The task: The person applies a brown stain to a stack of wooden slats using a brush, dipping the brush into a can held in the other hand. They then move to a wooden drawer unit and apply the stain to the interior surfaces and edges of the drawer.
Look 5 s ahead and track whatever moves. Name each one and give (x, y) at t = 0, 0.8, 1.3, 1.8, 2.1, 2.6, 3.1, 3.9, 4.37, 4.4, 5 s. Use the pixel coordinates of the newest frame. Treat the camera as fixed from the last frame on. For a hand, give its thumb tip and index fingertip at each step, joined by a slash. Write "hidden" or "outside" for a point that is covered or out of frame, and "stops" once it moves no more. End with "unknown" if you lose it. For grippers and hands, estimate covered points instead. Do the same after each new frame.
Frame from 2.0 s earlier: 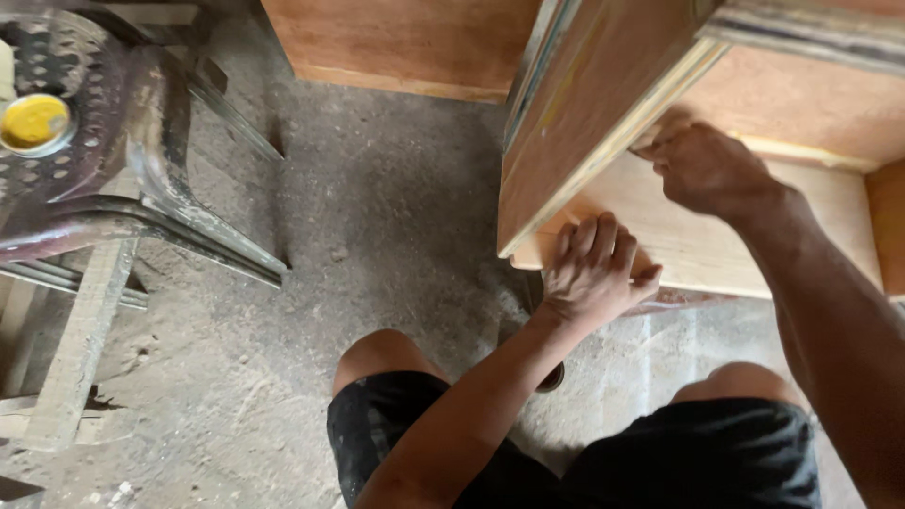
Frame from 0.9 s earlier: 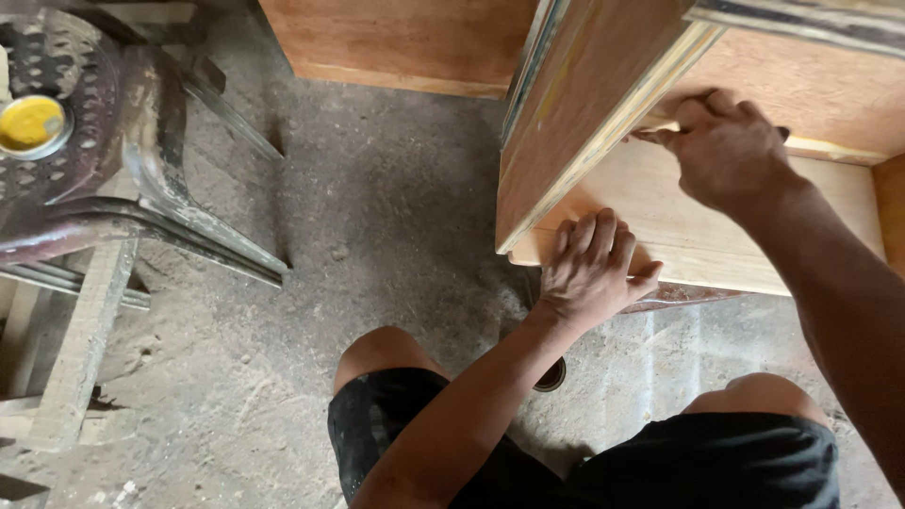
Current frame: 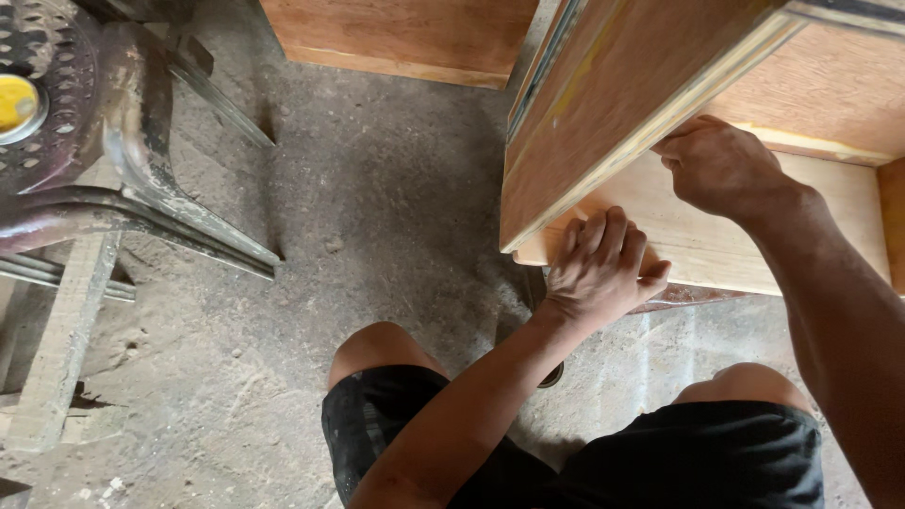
narrow metal putty knife: hidden (655, 137) (653, 142) (657, 130) (657, 135) (653, 130) (656, 136) (664, 136) (671, 204) (677, 215) (746, 299)
left hand: (667, 262)/(622, 237) (666, 263)/(626, 232) (665, 260)/(624, 235) (668, 260)/(627, 234) (665, 260)/(626, 230) (668, 260)/(630, 228) (669, 259)/(629, 234) (666, 260)/(631, 231) (659, 261)/(624, 226) (657, 261)/(621, 226) (643, 247)/(618, 210)
right hand: (677, 156)/(653, 150) (689, 157)/(673, 141) (676, 162)/(653, 155) (690, 144)/(675, 136) (677, 151)/(661, 141) (679, 154)/(660, 139) (678, 159)/(648, 146) (682, 151)/(660, 140) (694, 223)/(676, 206) (700, 235)/(687, 218) (747, 319)/(756, 302)

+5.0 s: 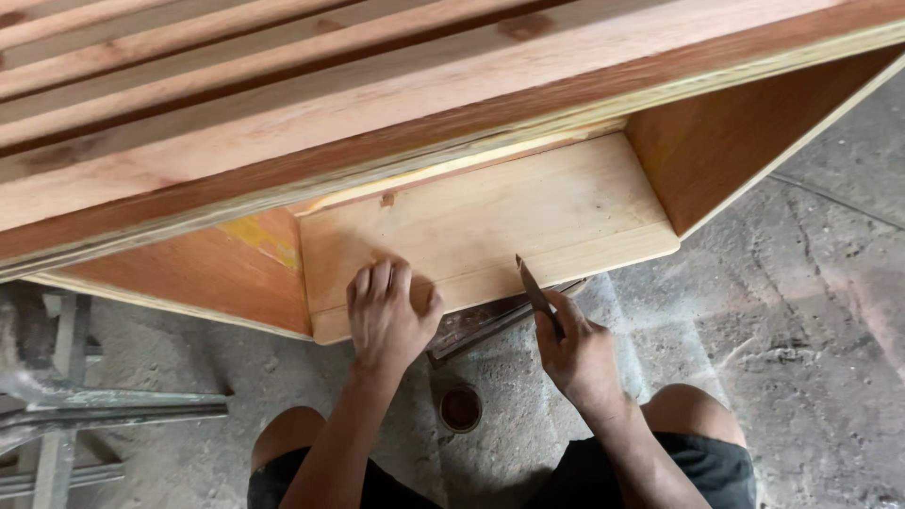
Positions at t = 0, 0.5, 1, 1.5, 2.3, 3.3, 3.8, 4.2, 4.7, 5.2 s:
narrow metal putty knife: (539, 297) (639, 242) (609, 222) (626, 217) (609, 188) hidden hidden hidden hidden hidden
left hand: (437, 286)/(406, 264) (537, 262)/(527, 244) (555, 297)/(519, 233) (557, 289)/(519, 237) (542, 286)/(521, 236) (531, 271)/(525, 228) (537, 280)/(525, 248) (532, 280)/(531, 227) (529, 275)/(514, 227) (535, 276)/(524, 220)
right hand: (545, 314)/(549, 295) (654, 265)/(650, 247) (621, 239)/(613, 224) (636, 228)/(635, 235) (623, 211)/(611, 206) (639, 124)/(648, 134) (644, 112)/(657, 119) (643, 110)/(659, 115) (647, 116)/(667, 119) (632, 119)/(654, 118)

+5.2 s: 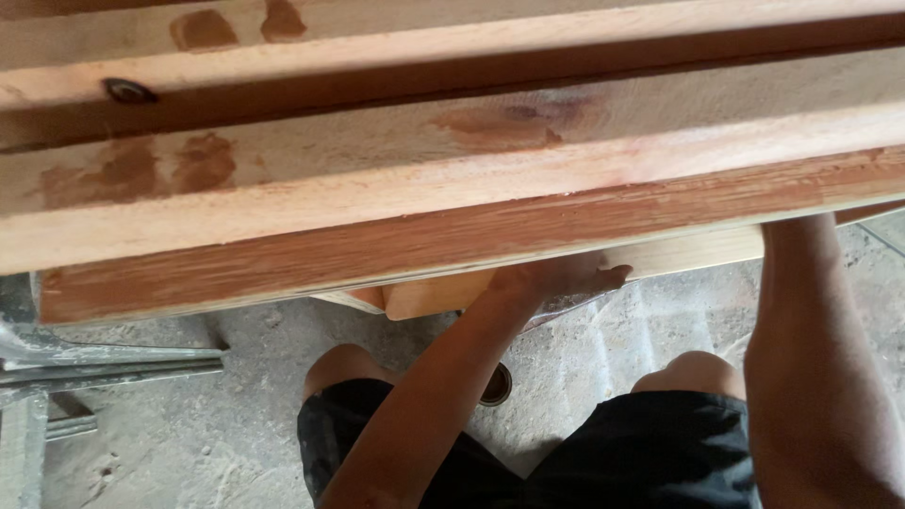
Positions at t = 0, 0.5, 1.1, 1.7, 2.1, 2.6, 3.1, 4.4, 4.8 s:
left hand: (628, 273)/(616, 209) (627, 278)/(608, 222) (619, 297)/(616, 212) (612, 300)/(600, 214) (612, 299)/(597, 212) (619, 273)/(602, 222) (569, 265)/(613, 224) (621, 294)/(625, 192) (551, 247)/(608, 236)
right hand: (734, 113)/(756, 115) (709, 171)/(735, 171) (717, 167)/(714, 175) (679, 169)/(724, 133) (709, 135)/(746, 106) (737, 108)/(768, 88) (713, 172)/(737, 162) (702, 146)/(751, 116) (727, 142)/(766, 106)

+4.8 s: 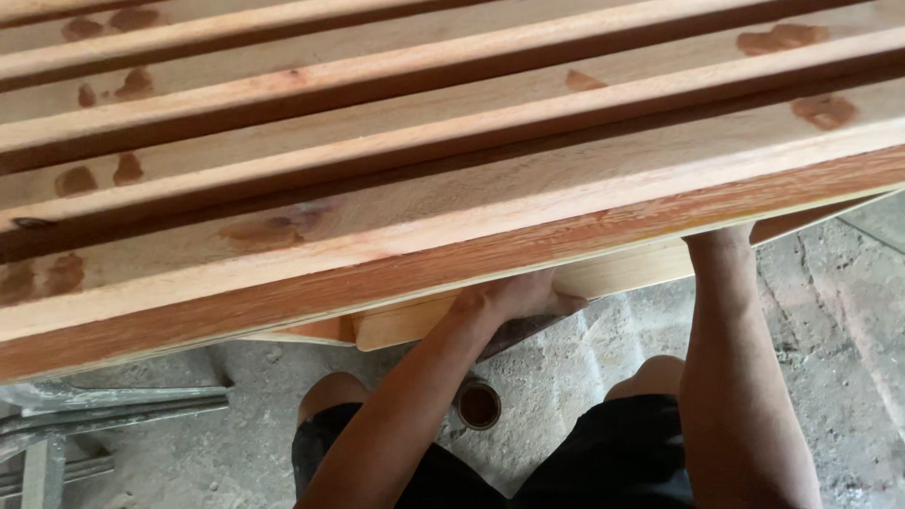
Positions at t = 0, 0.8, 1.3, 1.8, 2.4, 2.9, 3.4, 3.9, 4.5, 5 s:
narrow metal putty knife: hidden hidden hidden hidden hidden hidden hidden hidden (672, 250) (673, 369)
left hand: (515, 271)/(566, 258) (589, 303)/(570, 242) (587, 309)/(577, 246) (581, 314)/(565, 241) (587, 311)/(567, 242) (575, 316)/(550, 244) (584, 313)/(568, 227) (581, 317)/(569, 229) (575, 295)/(559, 237) (529, 374)/(528, 356)
right hand: (675, 161)/(705, 125) (714, 131)/(739, 114) (673, 155)/(693, 151) (652, 177)/(675, 173) (652, 168)/(680, 151) (664, 158)/(683, 147) (667, 167)/(678, 154) (646, 180)/(656, 200) (671, 270)/(660, 254) (689, 415)/(687, 384)

